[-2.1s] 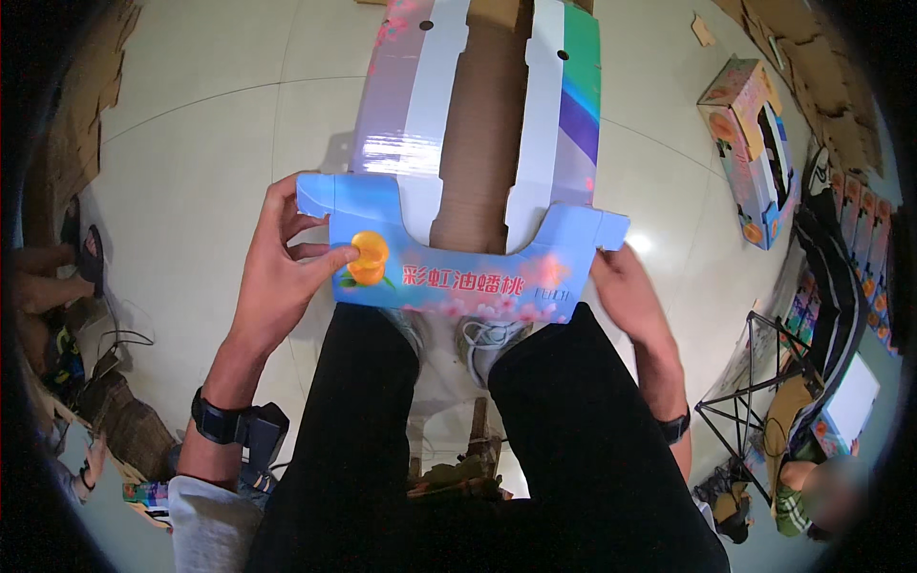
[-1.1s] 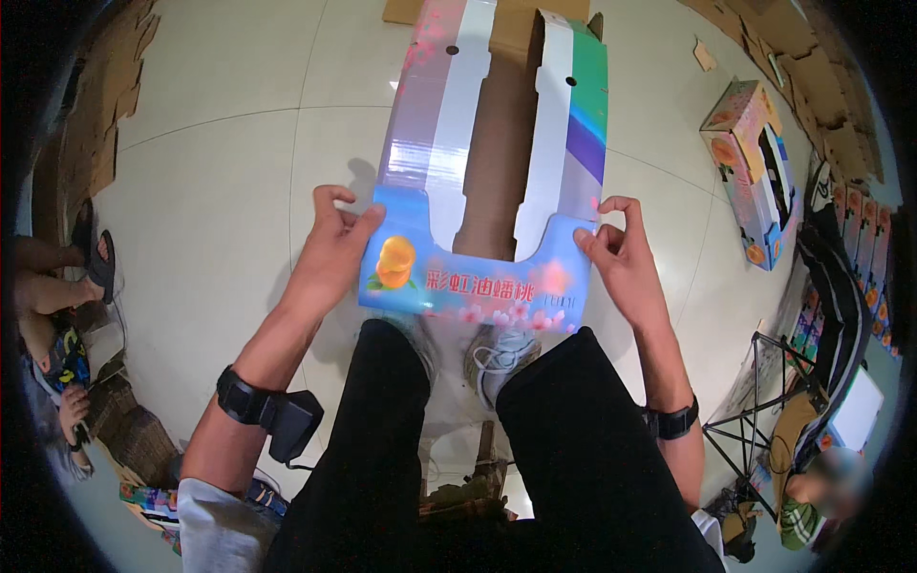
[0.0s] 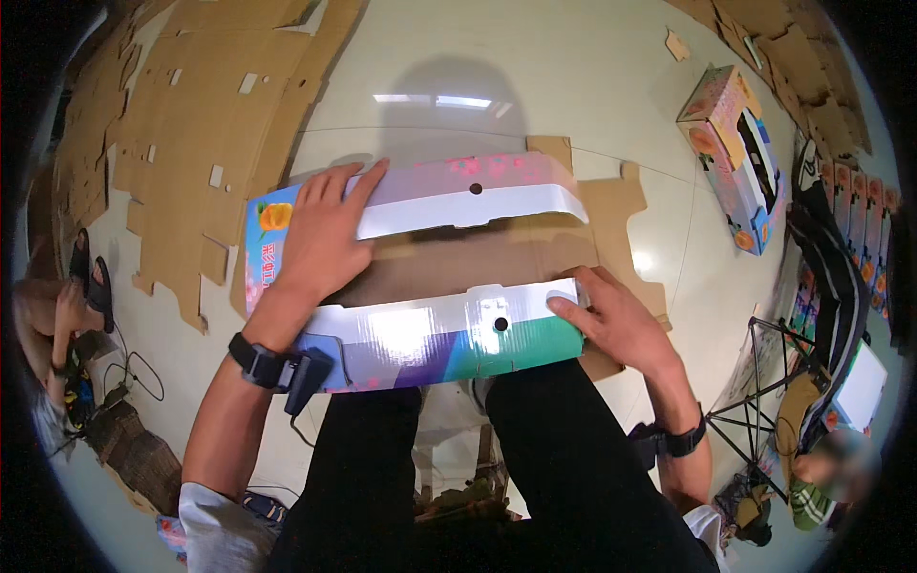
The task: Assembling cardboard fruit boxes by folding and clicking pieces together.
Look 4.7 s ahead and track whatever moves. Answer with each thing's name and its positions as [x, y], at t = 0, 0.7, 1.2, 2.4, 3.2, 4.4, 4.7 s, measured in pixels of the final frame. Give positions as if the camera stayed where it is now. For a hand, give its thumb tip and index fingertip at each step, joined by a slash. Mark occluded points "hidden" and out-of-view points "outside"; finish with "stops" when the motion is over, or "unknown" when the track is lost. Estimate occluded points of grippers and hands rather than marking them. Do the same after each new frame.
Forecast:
colorful printed cardboard peach box: [427, 269] [439, 265] [432, 271] [424, 234] [425, 246] [432, 269] [432, 263]
left hand: [351, 236]/[378, 165] [366, 233]/[365, 162] [378, 230]/[382, 166] [366, 217]/[356, 155] [367, 224]/[359, 161] [358, 235]/[370, 170] [342, 237]/[354, 171]
right hand: [556, 306]/[566, 282] [548, 174]/[520, 194] [645, 374]/[640, 392] [462, 261]/[454, 272] [455, 260]/[450, 268] [604, 325]/[617, 325] [606, 256]/[622, 261]

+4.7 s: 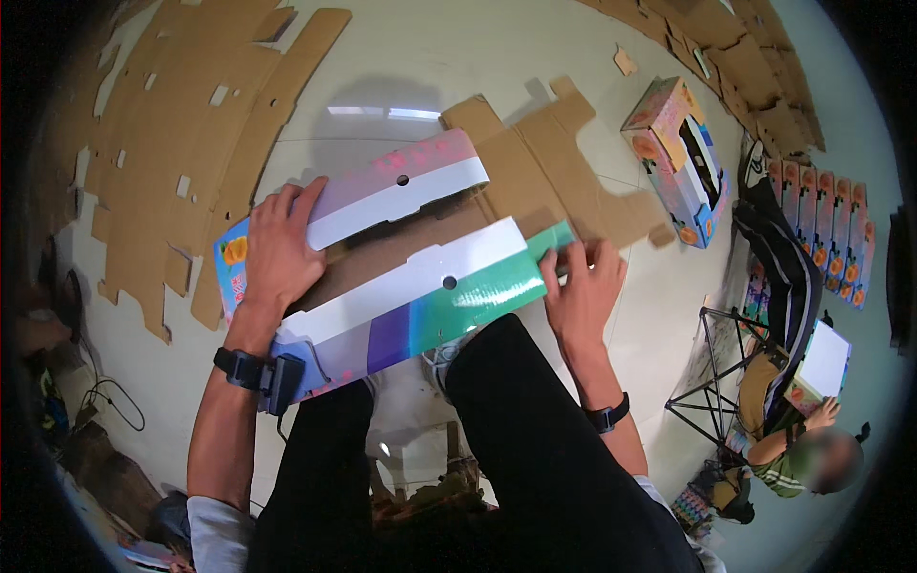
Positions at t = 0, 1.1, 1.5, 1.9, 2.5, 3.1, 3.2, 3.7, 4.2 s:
colorful printed cardboard peach box: [394, 264] [396, 283] [384, 286] [377, 282] [374, 274] [377, 279] [380, 281] [373, 278] [371, 275]
left hand: [310, 242]/[322, 180] [329, 239]/[352, 184] [313, 240]/[339, 184] [309, 237]/[332, 187] [302, 235]/[325, 183] [330, 253]/[337, 182] [335, 254]/[342, 184] [335, 247]/[340, 180] [335, 244]/[349, 174]
right hand: [553, 252]/[567, 257] [541, 199]/[549, 184] [534, 190]/[534, 178] [508, 221]/[530, 219] [515, 181]/[567, 168] [558, 201]/[535, 182] [523, 220]/[502, 178] [428, 194]/[437, 157] [412, 165]/[411, 166]

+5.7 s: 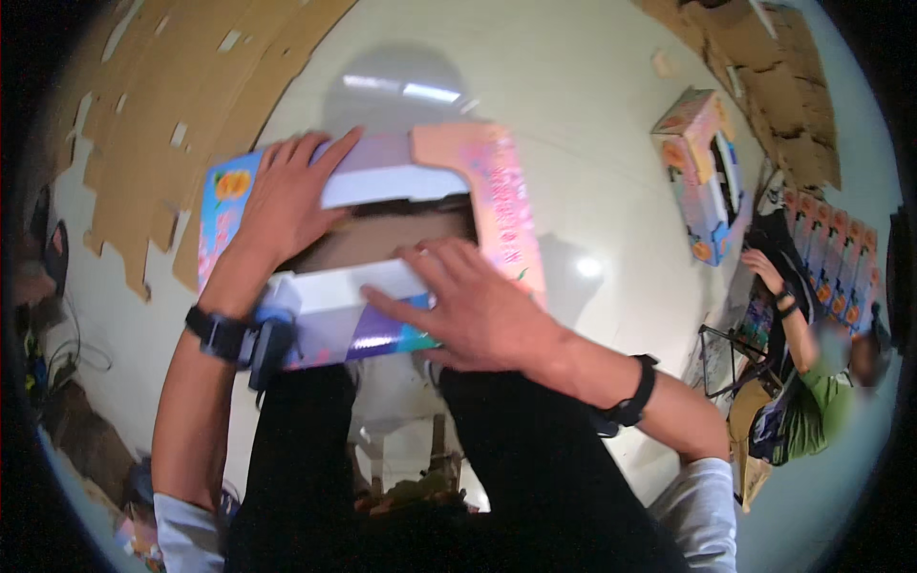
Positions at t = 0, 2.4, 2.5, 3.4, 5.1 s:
colorful peach box folded from a flat cardboard blank: hidden [191, 168] [301, 194] [359, 167] [328, 289]
left hand: [332, 212]/[357, 129] [349, 298]/[328, 285] [457, 328]/[424, 303] [292, 304]/[271, 281] [305, 392]/[292, 378]
right hand: [430, 353]/[372, 288] [597, 402]/[582, 388] [585, 415]/[571, 405] [580, 470]/[570, 476] [565, 383]/[572, 358]

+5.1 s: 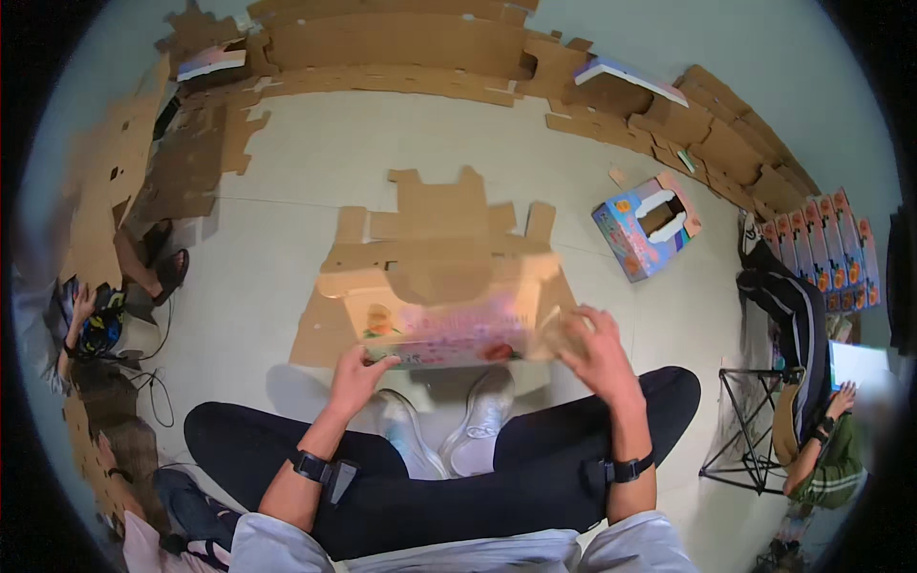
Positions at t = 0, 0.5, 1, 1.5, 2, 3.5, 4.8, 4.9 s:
colorful peach box folded from a flat cardboard blank: [430, 286] [445, 280] [451, 305] [450, 341] [475, 328] [459, 311] [460, 325] [463, 321]
left hand: [399, 362]/[389, 361] [384, 355]/[388, 340] [407, 401]/[414, 364] [421, 421]/[437, 388] [436, 390]/[441, 374] [423, 394]/[392, 331] [415, 390]/[411, 376] [421, 392]/[411, 382]
right hand: [564, 349]/[562, 327] [608, 321]/[616, 292] [549, 360]/[550, 345] [501, 397]/[503, 351] [559, 354]/[560, 342] [508, 376]/[522, 363] [537, 366]/[526, 369] [546, 353]/[536, 351]

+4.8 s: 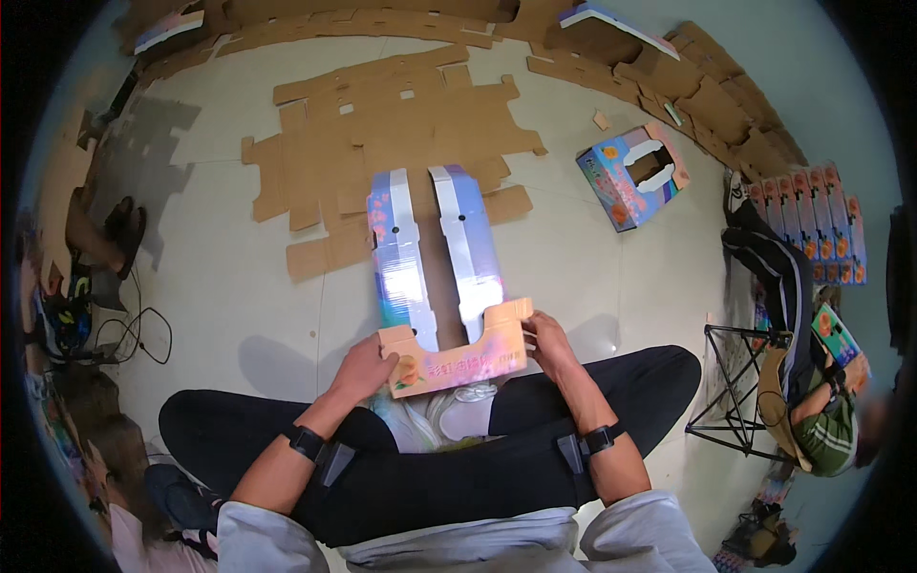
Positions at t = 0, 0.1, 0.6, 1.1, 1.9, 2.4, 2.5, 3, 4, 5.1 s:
colorful peach box folded from a flat cardboard blank: [440, 279] [442, 275] [434, 263] [421, 258] [445, 312] [447, 302] [449, 301] [486, 260] [434, 249] [433, 242]
left hand: [395, 354]/[389, 338] [402, 356]/[391, 344] [401, 350]/[383, 344] [385, 338]/[371, 329] [379, 321]/[358, 293] [386, 314]/[359, 298] [371, 300]/[354, 303] [396, 321]/[382, 263] [362, 305]/[318, 278] [363, 290]/[375, 254]
right hand: [523, 320]/[511, 324] [533, 307]/[522, 304] [511, 295]/[510, 278] [486, 287]/[488, 271] [434, 400]/[431, 388] [443, 367]/[436, 374] [458, 350]/[448, 358] [485, 373]/[497, 340] [481, 326]/[487, 290] [469, 341]/[487, 319]

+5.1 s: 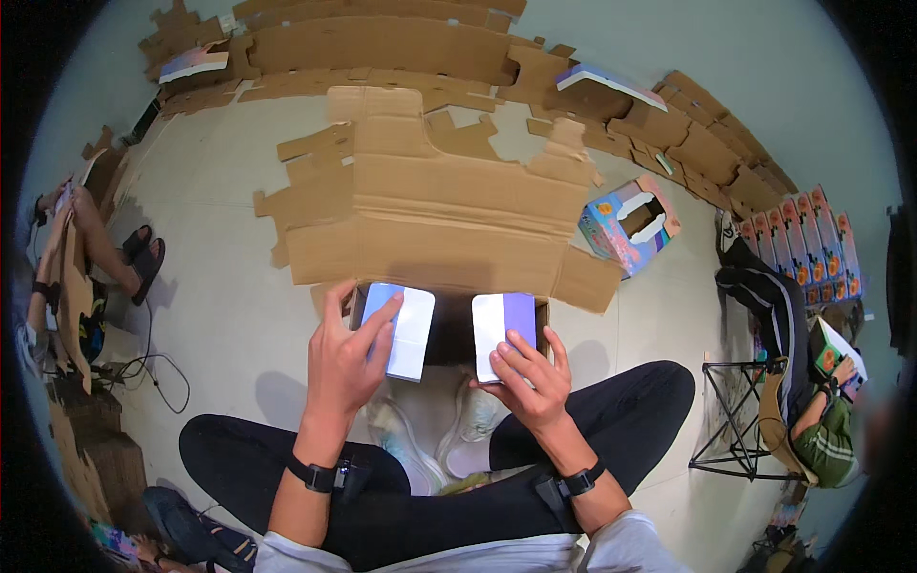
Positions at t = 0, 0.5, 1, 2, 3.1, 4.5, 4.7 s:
colorful peach box folded from a flat cardboard blank: [447, 294] [456, 352] [442, 328] [428, 390] [449, 382] [437, 399] [434, 399]
left hand: [386, 333]/[398, 302] [416, 383]/[401, 357] [291, 336]/[286, 325] [363, 357]/[367, 305] [401, 339]/[377, 311] [379, 351]/[377, 337] [382, 351]/[378, 333]
right hand: [477, 380]/[493, 360] [501, 383]/[506, 365] [584, 311]/[587, 280] [531, 380]/[517, 348] [500, 296]/[495, 291] [485, 329]/[483, 328] [482, 329]/[486, 328]

